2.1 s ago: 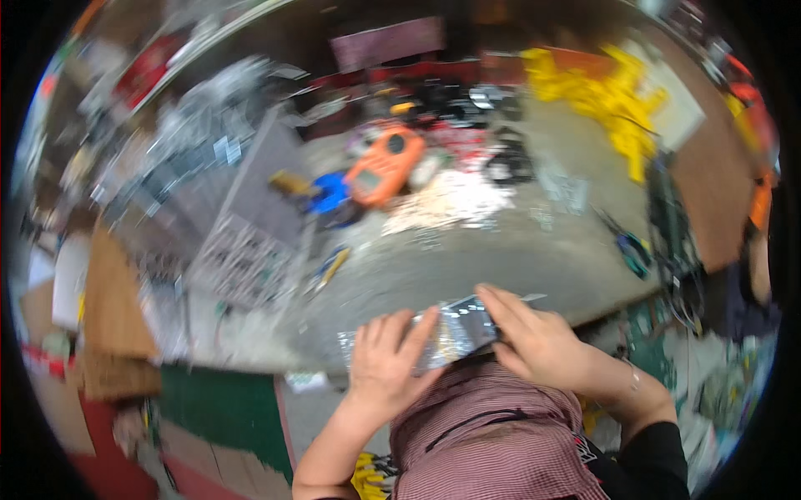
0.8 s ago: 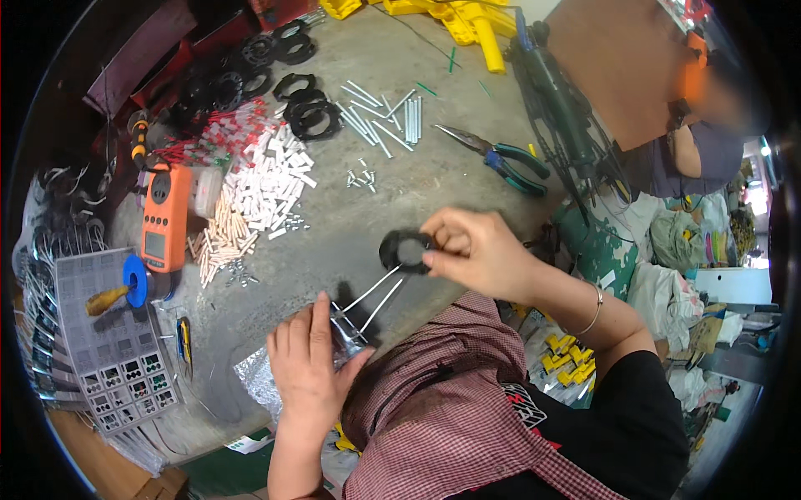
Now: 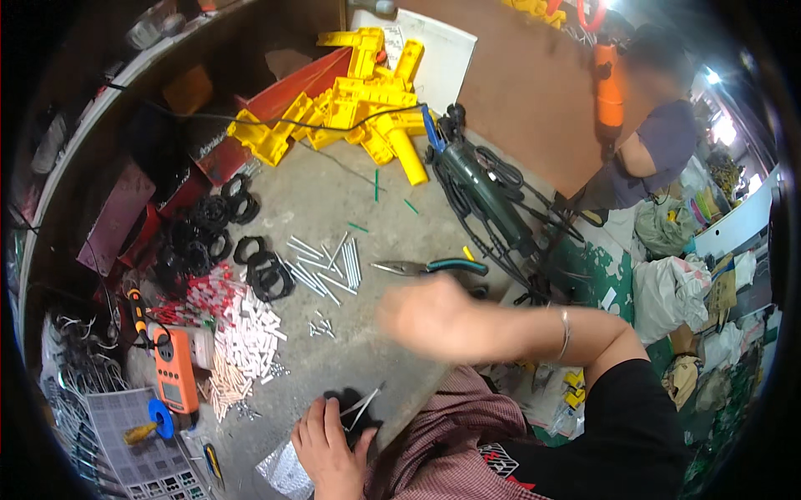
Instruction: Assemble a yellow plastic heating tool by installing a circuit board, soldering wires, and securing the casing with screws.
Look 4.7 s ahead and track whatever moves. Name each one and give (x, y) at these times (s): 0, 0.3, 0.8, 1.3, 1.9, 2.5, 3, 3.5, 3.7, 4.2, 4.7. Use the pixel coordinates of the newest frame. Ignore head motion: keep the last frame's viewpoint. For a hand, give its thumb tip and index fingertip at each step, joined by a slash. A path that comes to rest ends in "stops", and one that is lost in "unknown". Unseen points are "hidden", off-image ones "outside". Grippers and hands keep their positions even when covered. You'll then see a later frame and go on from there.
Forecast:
metal heating blade in bubble wrap: (293, 465) (289, 457) (301, 456) (301, 456) (301, 456) (301, 456) (301, 456) (301, 456) (301, 456) (283, 462) (277, 465)
yellow plastic handle casing: (396, 142) (390, 136) (290, 285) (235, 456) (238, 452) (233, 445) (239, 430) (220, 471) (311, 425) (337, 397) (336, 398)
pair of long screws: hidden hidden hidden hidden (296, 225) (262, 410) (247, 442) (321, 432) (346, 426) hidden hidden
left hand: (372, 432)/(331, 402) (378, 430)/(336, 397) (274, 469)/(254, 397) (241, 482)/(234, 436) (251, 476)/(243, 429) (289, 461)/(251, 427) (288, 433)/(240, 418) (307, 449)/(270, 413) (354, 463)/(294, 403) (375, 440)/(316, 399) (375, 424)/(370, 385)
right hand: (405, 322)/(398, 318) (406, 164)/(411, 139) (396, 302)/(384, 271) (347, 242)/(337, 236) (300, 235)/(298, 216) (264, 415)/(254, 396) (255, 438)/(237, 419) (320, 415)/(266, 412) (391, 383)/(371, 371) (398, 388)/(374, 373) (489, 213)/(487, 169)

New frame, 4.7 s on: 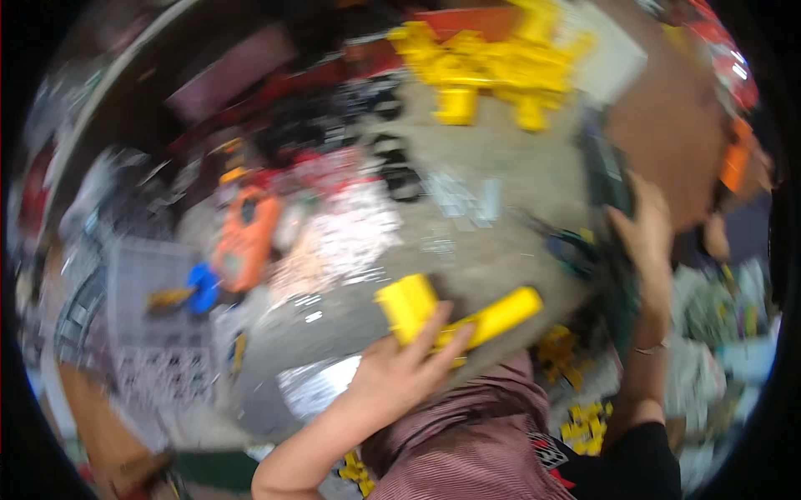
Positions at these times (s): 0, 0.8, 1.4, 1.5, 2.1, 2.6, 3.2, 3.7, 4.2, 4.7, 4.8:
metal heating blade in bubble wrap: (325, 382) (325, 382) (325, 382) (325, 382) (322, 384) (313, 395) (319, 394) (326, 395) (319, 401) stops
yellow plastic handle casing: (444, 325) (437, 339) (440, 339) (439, 340) (428, 341) (437, 342) (435, 340) (431, 336) (433, 334) (442, 332) (436, 335)
dark green electric screwdriver: (611, 194) (567, 260) (563, 261) (563, 261) (551, 269) (559, 260) (563, 248) (581, 283) (585, 284) (599, 273) (648, 177)
left hand: (437, 370)/(464, 326) (428, 372)/(438, 310) (433, 372)/(440, 315) (433, 373)/(440, 314) (416, 395)/(373, 331) (419, 398)/(388, 356) (432, 399)/(395, 350) (419, 397)/(373, 344) (419, 394)/(381, 349) (424, 396)/(387, 343) (406, 406)/(379, 356)
right hand: (611, 212)/(625, 173) (609, 215)/(578, 208) (605, 222)/(578, 216) (605, 222)/(579, 216) (594, 229)/(565, 221) (595, 218)/(563, 215) (595, 202)/(558, 196) (627, 250)/(588, 235) (625, 252)/(590, 247) (638, 232)/(602, 216) (646, 194)/(641, 158)

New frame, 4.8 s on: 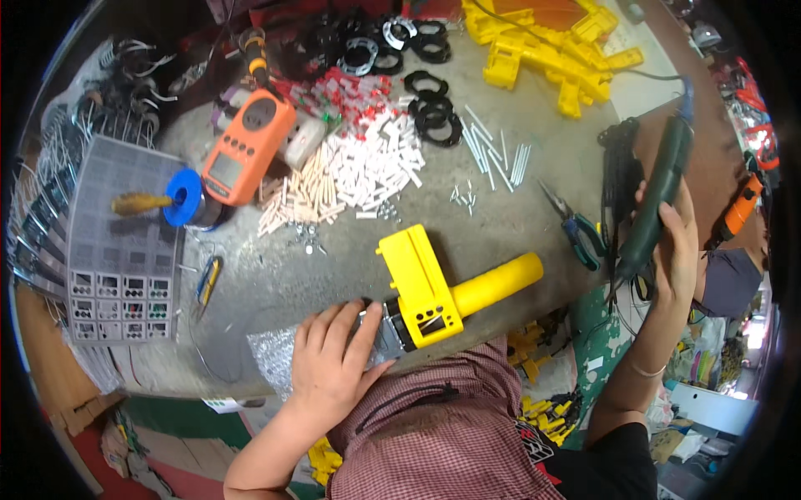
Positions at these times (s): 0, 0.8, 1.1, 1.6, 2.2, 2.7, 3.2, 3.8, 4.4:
metal heating blade in bubble wrap: (298, 352) (315, 328) (315, 328) (315, 328) (315, 328) (315, 328) (315, 328) (315, 328) (286, 337)
black plastic ring: (399, 324) (392, 318) (392, 318) (392, 318) (392, 318) (392, 318) (392, 318) (392, 318) (378, 327)
yellow plastic handle casing: (438, 294) (461, 294) (461, 294) (451, 292) (442, 311) (455, 305) (455, 305) (455, 305) (432, 304)
dark green electric screwdriver: (658, 194) (628, 162) (633, 174) (641, 204) stops
green circuit board with heatsink and wires: hidden (115, 346) (128, 310) (130, 362) (178, 434) (424, 373) (513, 307) (533, 289) (530, 280)
left hand: (393, 368)/(377, 307) (134, 363)/(132, 366) (134, 332)/(130, 332) (114, 368)/(115, 367) (155, 424)/(154, 416) (387, 363)/(394, 359) (409, 357)/(407, 349) (370, 332)/(336, 308) (394, 328)/(375, 290)
right hand: (664, 205)/(663, 173) (621, 204)/(618, 184) (589, 216)/(583, 192) (502, 319)/(490, 301) (456, 406)/(433, 372) (441, 376)/(435, 346) (521, 292)/(483, 310) (539, 291)/(506, 285) (530, 300)/(513, 287)

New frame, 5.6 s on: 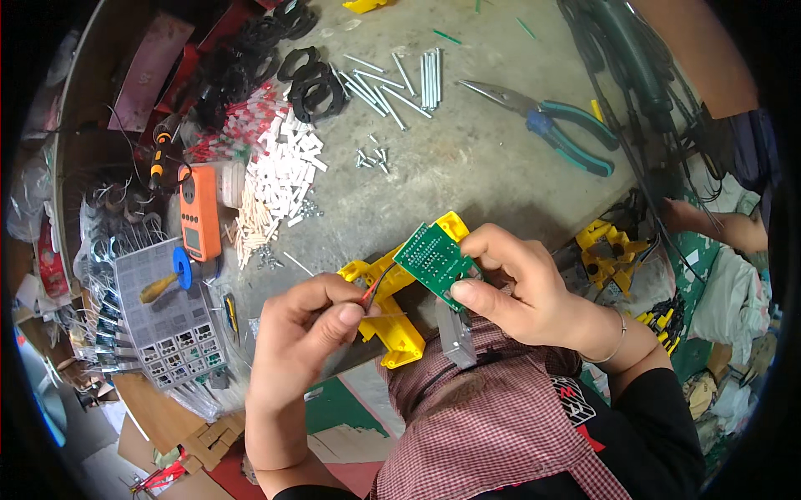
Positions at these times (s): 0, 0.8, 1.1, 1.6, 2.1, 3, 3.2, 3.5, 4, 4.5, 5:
green circuit board with heatsink and wires: (438, 265) (404, 296) (380, 308) (369, 321) (348, 313) (340, 314) (340, 314) (341, 314) (370, 303) (395, 293) (391, 288)
left hand: (359, 304)/(367, 302) (337, 311)/(339, 298) (309, 323)/(317, 307) (316, 321)/(326, 300) (305, 330)/(315, 313) (305, 337)/(315, 315) (308, 337)/(315, 318) (305, 337)/(313, 316) (327, 323)/(327, 304) (347, 325)/(337, 296) (378, 329)/(367, 322)
right hand: (454, 294)/(456, 263) (425, 323)/(438, 287) (417, 332)/(427, 305) (425, 342)/(428, 302) (422, 340)/(408, 308) (418, 347)/(403, 312) (418, 345)/(403, 310) (416, 346)/(403, 311) (423, 335)/(398, 287) (432, 313)/(410, 277) (423, 314)/(405, 282)

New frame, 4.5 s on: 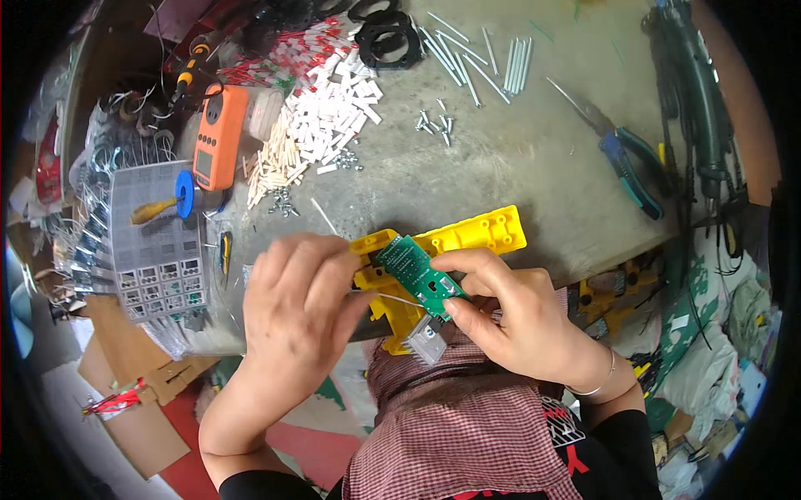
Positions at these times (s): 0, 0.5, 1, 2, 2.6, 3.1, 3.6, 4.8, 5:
green circuit board with heatsink and wires: (421, 275) (418, 268) (430, 261) (406, 251) (407, 254) (399, 256) (401, 255) (409, 256) (400, 253)
black and orange soldering iron: (190, 69) (190, 69) (190, 69) (190, 69) (190, 69) (190, 69) (190, 69) (390, 36) (496, 52)
left hand: (356, 296)/(356, 263) (387, 309)/(381, 300) (389, 301)/(387, 283) (384, 290)/(379, 284) (387, 292)/(382, 280) (376, 292)/(375, 284) (375, 294)/(374, 283) (384, 289)/(387, 277) (374, 285)/(378, 274)
right hand: (452, 306)/(442, 262) (445, 305)/(436, 266) (456, 299)/(447, 262) (428, 300)/(426, 271) (446, 288)/(449, 270) (428, 306)/(426, 286) (434, 300)/(432, 282) outside outside

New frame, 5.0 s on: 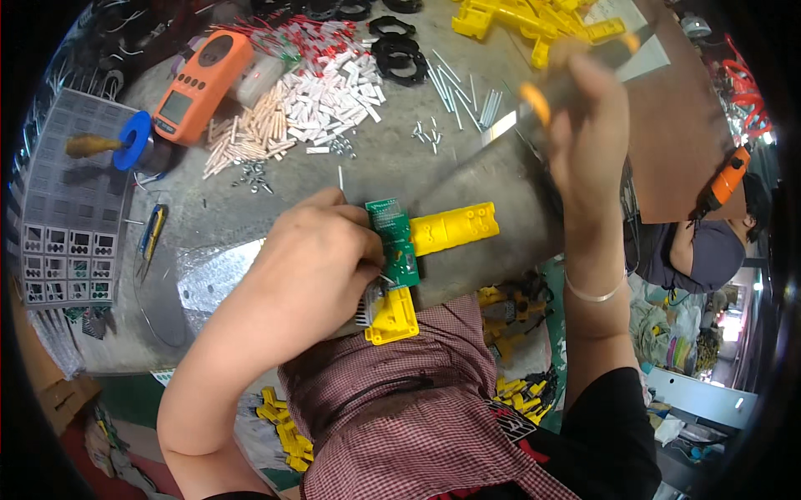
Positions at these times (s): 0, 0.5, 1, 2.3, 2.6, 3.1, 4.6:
green circuit board with heatsink and wires: (394, 242) (395, 245) (395, 245) (393, 248) (394, 250) (394, 250) (375, 235)
black and orange soldering iron: (551, 102) (515, 159) (508, 158) (528, 162) (535, 162) (537, 162) (524, 152)
left hand: (364, 275)/(368, 262) (364, 273)/(365, 261) (365, 276)/(366, 264) (367, 279)/(360, 269) (356, 266)/(354, 258) (331, 209)/(313, 193) (376, 308)/(375, 275)
right hand: (573, 55)/(553, 64) (521, 131)/(506, 141) (505, 129)/(496, 140) (533, 130)/(519, 137) (538, 127)/(527, 136) (536, 127)/(528, 139) (523, 123)/(511, 128)

